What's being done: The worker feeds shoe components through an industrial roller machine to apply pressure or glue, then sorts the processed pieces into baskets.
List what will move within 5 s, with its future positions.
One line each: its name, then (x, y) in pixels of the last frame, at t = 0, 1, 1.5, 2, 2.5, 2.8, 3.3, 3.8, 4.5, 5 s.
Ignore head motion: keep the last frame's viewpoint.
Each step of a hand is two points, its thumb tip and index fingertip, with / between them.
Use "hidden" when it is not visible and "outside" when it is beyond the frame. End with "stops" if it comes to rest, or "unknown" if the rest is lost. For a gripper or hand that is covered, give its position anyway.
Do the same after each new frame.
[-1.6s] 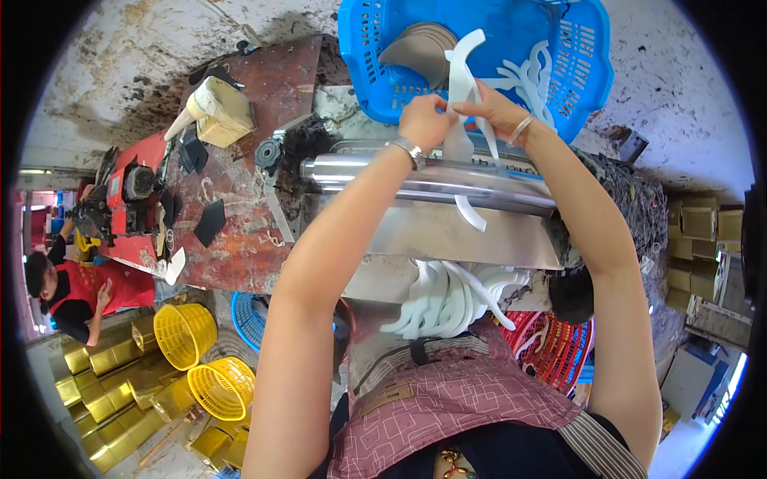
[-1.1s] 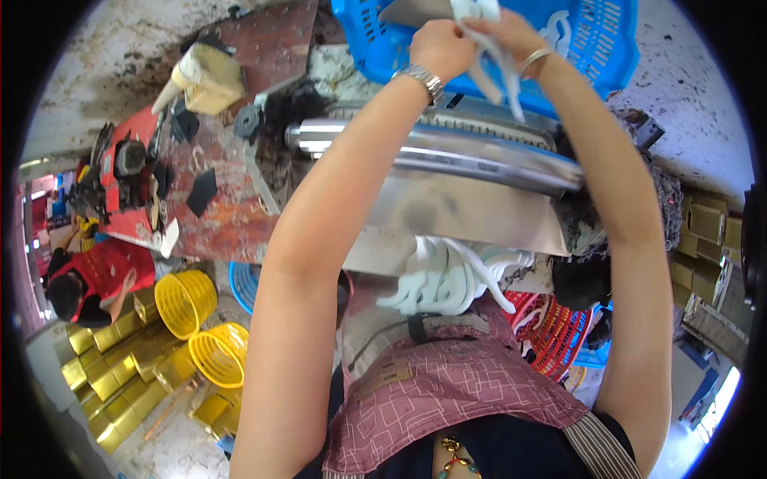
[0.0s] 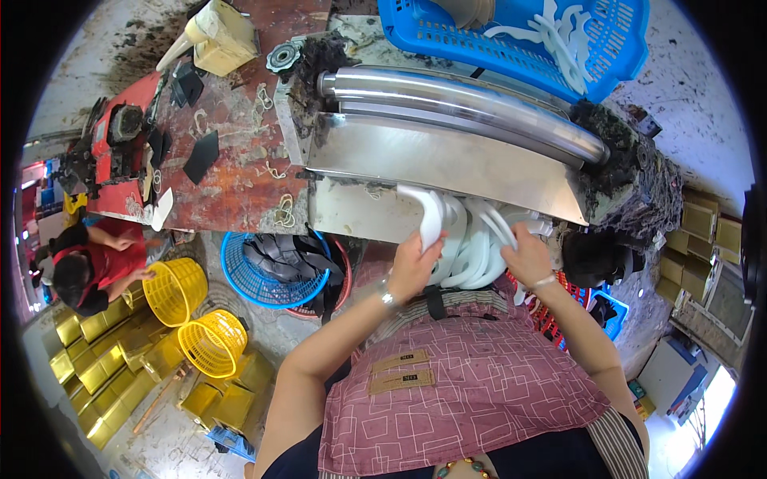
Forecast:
bunch of white foam strips: (431, 225) (500, 207) (468, 221) (475, 162) (485, 98) (496, 126) (489, 165) (475, 133) (471, 71) (558, 82)
left hand: (437, 247)/(437, 234) (500, 222)/(506, 208) (470, 201)/(473, 205) (464, 150)/(462, 162) (458, 91)/(511, 125) (493, 158)/(507, 163) (487, 178)/(502, 186) (514, 192)/(509, 200) (526, 222)/(529, 194) (472, 245)/(476, 230)
right hand: (506, 248)/(512, 236) (514, 215)/(524, 191) (519, 216)/(527, 200) (511, 107)/(531, 84) (484, 122)/(478, 108) (483, 206)/(481, 194) (487, 233)/(496, 211) (523, 192)/(518, 193) (474, 47)/(497, 43) (519, 67)/(519, 39)

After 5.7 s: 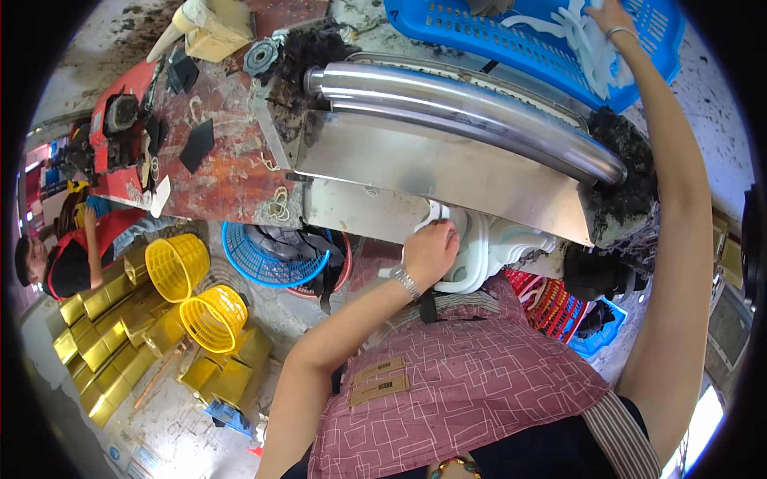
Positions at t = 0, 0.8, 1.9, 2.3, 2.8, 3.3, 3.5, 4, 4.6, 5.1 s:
bunch of white foam strips: (439, 228) (421, 234) (484, 167) (490, 99) (489, 194) (485, 162) (481, 151) (509, 51) (594, 44) hidden
bunch of white foam strips: hidden hidden hidden hidden hidden hidden hidden (450, 229) (438, 227) (423, 229)
left hand: (456, 244)/(447, 225) (418, 246)/(426, 230) (473, 181)/(468, 197) (473, 98)/(528, 151) (476, 229)/(489, 230) (458, 166)/(478, 175) (440, 187)/(458, 191) (455, 254)/(448, 229) (432, 251)/(421, 217) (422, 266)/(420, 233)
right hand: (581, 7)/outside (467, 252)/(479, 231) (500, 91)/(514, 62) (497, 124)/(498, 111) (467, 272)/(465, 268) (484, 224)/(501, 173) (487, 78)/(518, 60) (500, 5)/outside (593, 1)/outside (440, 264)/(438, 236)

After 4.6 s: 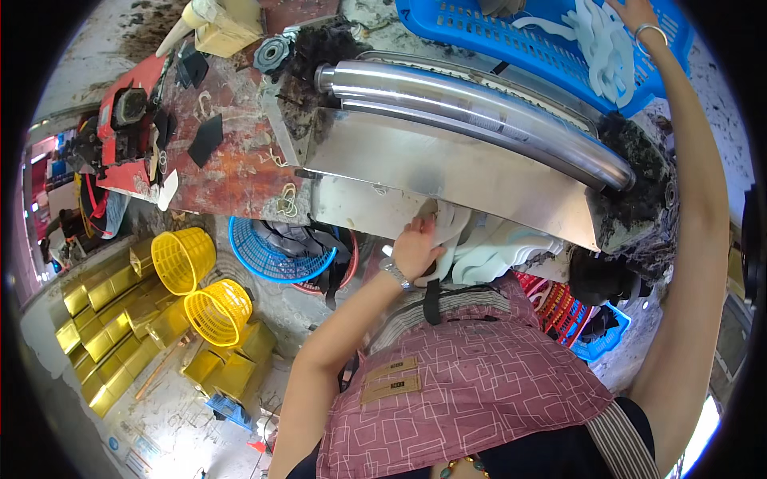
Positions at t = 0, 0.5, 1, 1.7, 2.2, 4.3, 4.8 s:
bunch of white foam strips: (446, 228) (432, 229) (494, 219) (492, 167) (519, 118) (517, 66) (529, 65)
left hand: (439, 251)/(428, 217) (429, 266)/(428, 233) (491, 243)/(492, 223) (474, 195)/(477, 188) (502, 101)/(537, 128) (513, 177)/(523, 162) (502, 57)/(471, 40)
right hand: (604, 5)/outside (447, 265)/(446, 236) (516, 238)/(509, 219) (509, 88)/(525, 66) (501, 165)/(499, 152) (551, 74)/(546, 44) (564, 81)/(558, 72)

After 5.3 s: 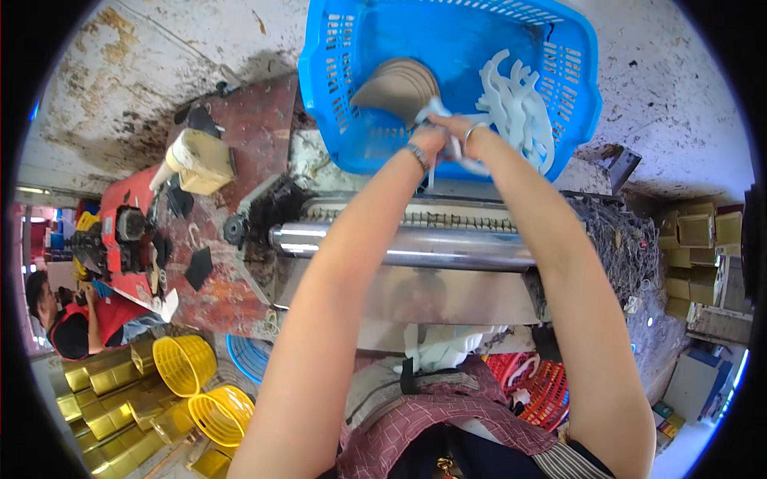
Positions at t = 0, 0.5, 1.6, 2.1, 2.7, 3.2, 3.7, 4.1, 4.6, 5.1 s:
bunch of white foam strips: hidden hidden (475, 318) (462, 339) (455, 345) (466, 339) (477, 349) (457, 352) (429, 322) (421, 275)
left hand: (453, 133)/(454, 134) (447, 359)/(447, 353) (447, 347)/(452, 345) (449, 341)/(447, 330) (443, 343)/(436, 328) (454, 347)/(451, 336) (455, 366)/(452, 360) (443, 369)/(445, 356) (434, 307)/(438, 298) (416, 321)/(425, 338)
right hand: (428, 123)/(437, 128) (522, 92)/(529, 61) (450, 349)/(451, 345) (477, 347)/(478, 346) (464, 347)/(483, 331) (478, 348)/(481, 335) (487, 351)/(489, 338) (464, 359)/(469, 350) (456, 292)/(460, 264) (400, 215)/(404, 203)

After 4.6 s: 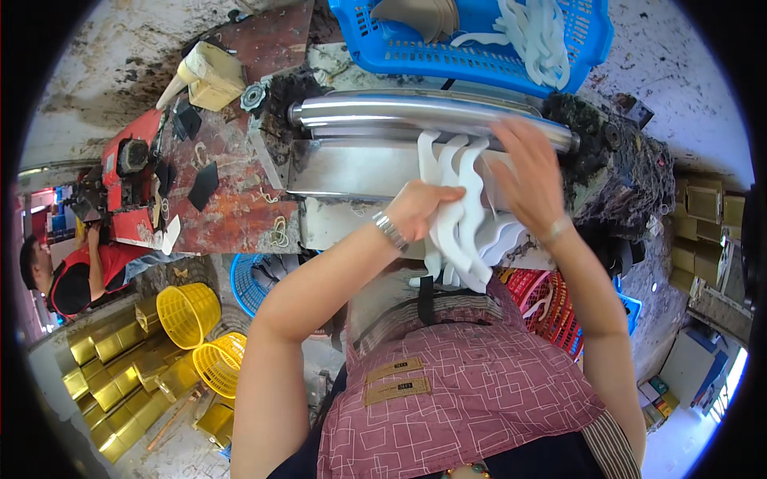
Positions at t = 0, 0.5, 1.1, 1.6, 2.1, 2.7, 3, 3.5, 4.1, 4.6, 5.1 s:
bunch of white foam strips: (455, 210) (445, 162) (452, 129) (449, 161) (444, 148) (531, 42) hidden hidden hidden hidden hidden
bunch of white foam strips: hidden hidden hidden hidden (430, 240) (411, 250) (390, 263) (351, 232) (452, 195) (454, 147) (464, 138)
left hand: (462, 191)/(464, 186) (445, 199)/(452, 226) (445, 148)/(462, 158) (442, 167)/(465, 177) (431, 245)/(420, 241) (407, 242)/(409, 235) (382, 244)/(388, 240) (365, 248)/(363, 233) (447, 163)/(448, 164) (433, 143)/(473, 175) (468, 184)/(474, 183)
right hand: (489, 161)/(492, 130) (425, 97)/(427, 93) (449, 191)/(447, 186) (445, 222)/(442, 202) (408, 96)/(423, 69) outside (486, 166)/(484, 138) (442, 248)/(447, 244) (483, 160)/(490, 164) (432, 100)/(427, 94) (462, 238)/(453, 229)

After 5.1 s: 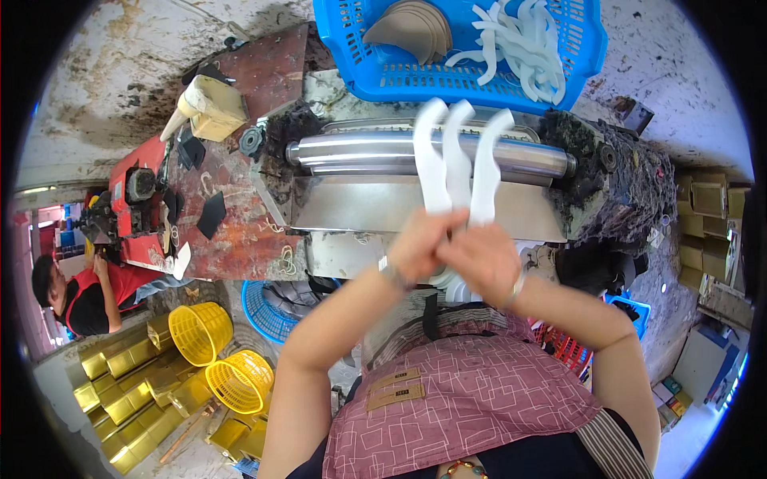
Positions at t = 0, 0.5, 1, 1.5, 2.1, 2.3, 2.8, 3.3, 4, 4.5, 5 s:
bunch of white foam strips: (458, 170) (442, 199) (446, 172) (533, 61) hidden hidden hidden hidden hidden hidden hidden
bunch of white foam strips: hidden hidden hidden (467, 256) (407, 246) (439, 230) (451, 246) (443, 194) (457, 185) (445, 198) (440, 164)
left hand: (464, 216)/(471, 213) (448, 215)/(459, 216) (469, 262)/(457, 246) (464, 268)/(455, 248) (420, 289)/(421, 263) (439, 252)/(444, 239) (445, 236)/(450, 235) (447, 240)/(452, 252) (450, 224)/(466, 226) (438, 219)/(454, 221) (484, 266)/(471, 244)
right hand: (459, 269)/(449, 263) (456, 270)/(442, 248) (390, 114)/(401, 79) (504, 2)/outside (459, 250)/(453, 229) (456, 249)/(457, 233) (491, 235)/(484, 236) (426, 117)/(439, 99) (446, 264)/(448, 260) (456, 232)/(456, 205) (395, 107)/(401, 78)

